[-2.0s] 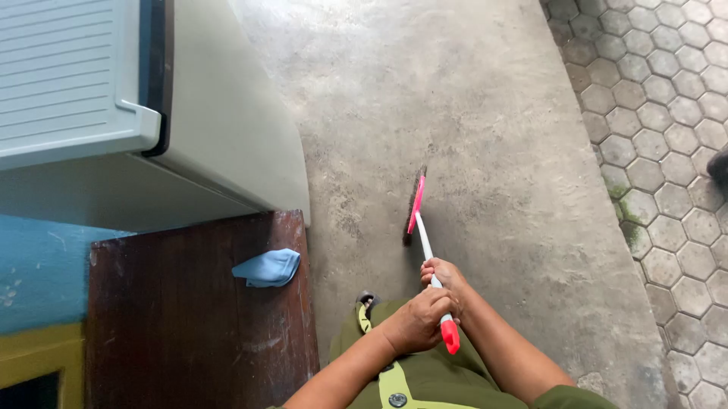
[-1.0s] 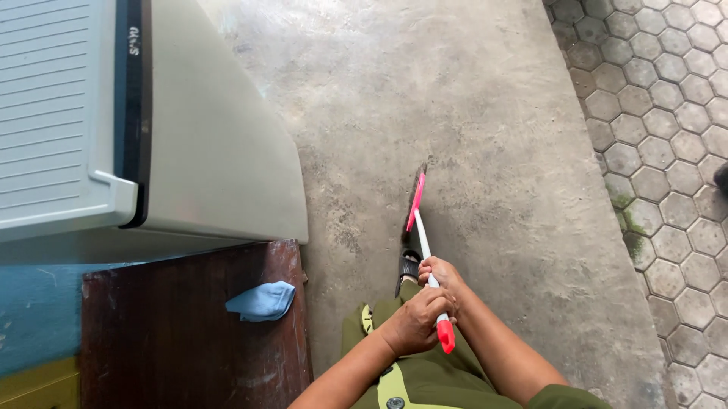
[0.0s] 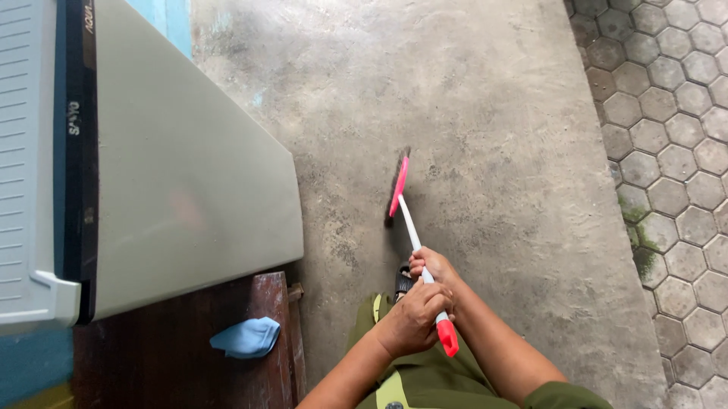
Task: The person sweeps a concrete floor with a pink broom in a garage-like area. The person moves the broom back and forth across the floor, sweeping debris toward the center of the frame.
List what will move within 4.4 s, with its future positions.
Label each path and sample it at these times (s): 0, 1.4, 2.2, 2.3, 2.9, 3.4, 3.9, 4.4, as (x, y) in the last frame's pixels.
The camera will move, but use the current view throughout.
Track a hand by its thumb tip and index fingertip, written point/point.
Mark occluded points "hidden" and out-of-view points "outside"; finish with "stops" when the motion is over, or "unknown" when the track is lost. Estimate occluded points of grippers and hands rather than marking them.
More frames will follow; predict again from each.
pink broom with white handle: (411, 227) (373, 194) (439, 175) (430, 174) (461, 202) (467, 195) (475, 212) (457, 204)
left hand: (449, 313)/(447, 314) (441, 263)/(432, 254) (464, 243)/(463, 238) (469, 248)/(468, 240) (513, 264)/(511, 257) (521, 280)/(519, 272) (523, 273)/(530, 268) (530, 278)/(526, 271)
right hand: (413, 253)/(416, 256) (385, 224)/(388, 228) (438, 211)/(438, 215) (434, 208)/(433, 212) (460, 229)/(461, 231) (465, 228)/(467, 230) (467, 238)/(471, 239) (459, 230)/(461, 235)

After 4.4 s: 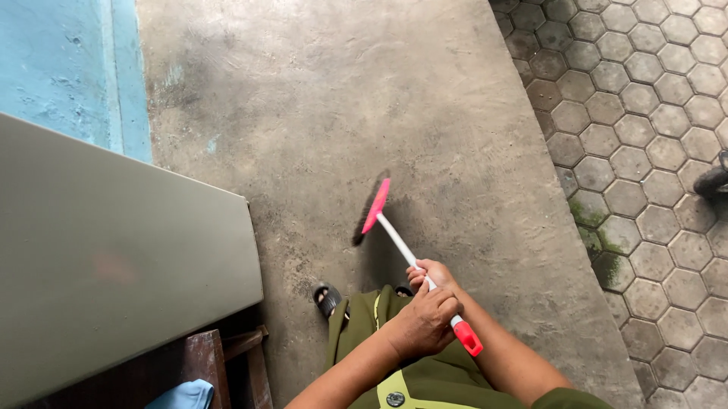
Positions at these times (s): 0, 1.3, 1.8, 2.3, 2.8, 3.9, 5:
pink broom with white handle: (399, 243) (379, 314) (418, 326) (373, 358) (419, 347) (484, 395) outside
left hand: (460, 321)/(454, 316) outside/(460, 391) outside outside outside outside outside
right hand: (413, 262)/(415, 268) (405, 324)/(403, 326) (429, 335)/(429, 334) (397, 357)/(398, 360) (432, 350)/(434, 353) (484, 398)/(483, 399) outside

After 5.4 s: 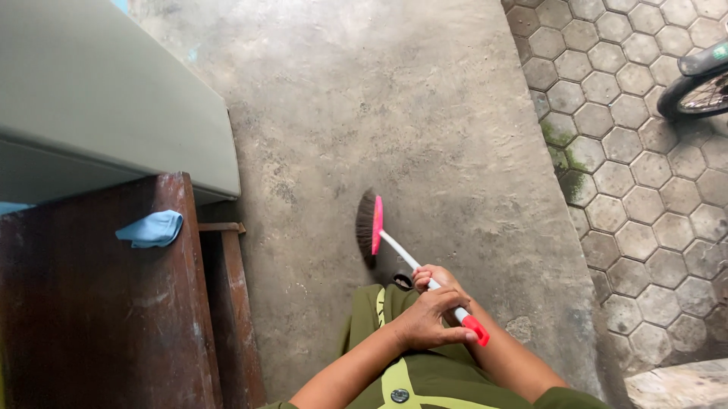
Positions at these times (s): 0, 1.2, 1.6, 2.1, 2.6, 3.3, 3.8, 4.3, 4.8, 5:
pink broom with white handle: (402, 252) (374, 304) (350, 322) (405, 336) (379, 334) (470, 340) (457, 362) (509, 345) (441, 324) (457, 317)
left hand: (474, 338)/(469, 311) outside/(405, 408) outside outside outside outside outside outside outside outside
right hand: (415, 270)/(417, 271) (391, 316)/(393, 317) (380, 330)/(380, 334) (415, 346)/(417, 348) (400, 347)/(401, 350) (466, 352)/(468, 354) (460, 367)/(460, 369) (489, 355)/(491, 358) (441, 332)/(445, 335) (452, 329)/(455, 328)

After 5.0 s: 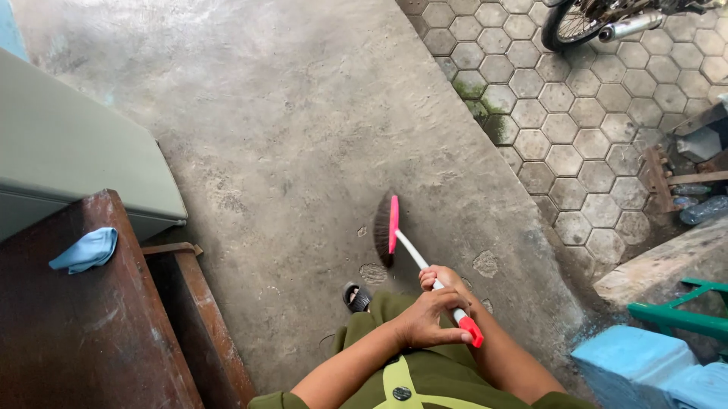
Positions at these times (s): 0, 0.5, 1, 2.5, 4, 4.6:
pink broom with white handle: (413, 252) (377, 232) (393, 215) (353, 174) (363, 116) (329, 120)
left hand: (471, 340)/(469, 316) (456, 337)/(443, 311) (440, 282)/(440, 264) (434, 206)/(415, 208) (411, 156)/(408, 155) (376, 141)/(383, 130)
right hand: (422, 273)/(425, 272) (397, 258)/(398, 259) (404, 241)/(407, 240) (373, 200)/(374, 201) (375, 155)/(378, 157) (347, 152)/(350, 152)

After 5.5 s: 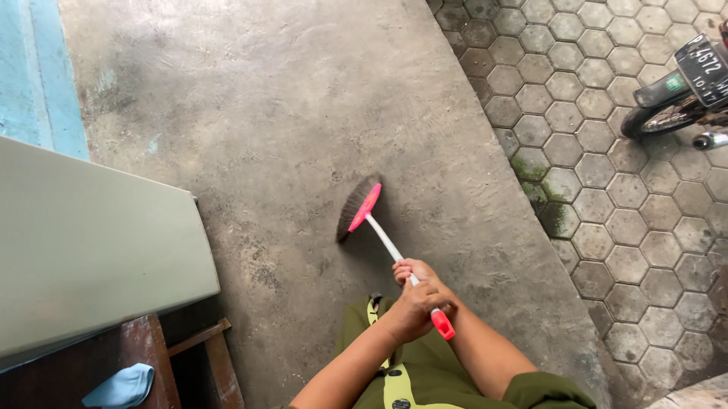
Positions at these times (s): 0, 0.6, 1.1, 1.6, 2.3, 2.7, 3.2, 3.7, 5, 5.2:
pink broom with white handle: (386, 240) (423, 238) (486, 250) (496, 238) (515, 261) (494, 286) (526, 284) (495, 360) (528, 360) (544, 357)
left hand: (442, 308)/(454, 306) (476, 323)/(492, 325) (540, 330)/(552, 333) (565, 327)/(582, 327) (627, 340)/(624, 330) (669, 381)/(632, 349) outside/(646, 389) outside outside outside
right hand: (395, 261)/(398, 263) (428, 263)/(430, 268) (475, 273)/(478, 276) (493, 263)/(494, 269) (502, 273)/(504, 274) (487, 290)/(487, 294) (509, 286)/(503, 292) (500, 348)/(495, 356) (517, 358)/(519, 359) (531, 358)/(533, 358)

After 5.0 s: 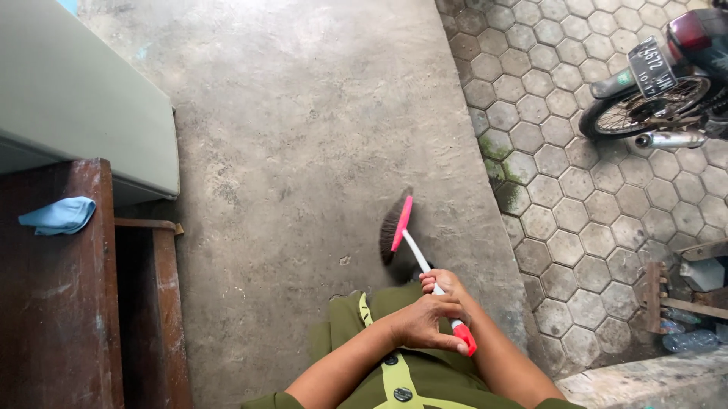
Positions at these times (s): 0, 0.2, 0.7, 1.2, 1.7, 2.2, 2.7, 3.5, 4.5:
pink broom with white handle: (417, 253) (429, 247) (417, 272) (460, 281) (455, 300) (457, 306) (452, 331) (409, 353) (435, 330)
left hand: (464, 352)/(469, 327) (471, 364)/(476, 334) (497, 378)/(490, 351) outside/(528, 389) outside/(537, 392) outside outside outside outside
right hand: (422, 276)/(423, 276) (431, 272)/(433, 272) (424, 291)/(426, 291) (455, 302)/(458, 304) (454, 316)/(454, 315) (456, 317)/(458, 324) (451, 339)/(452, 340) (417, 356)/(423, 357) (431, 334)/(437, 335)

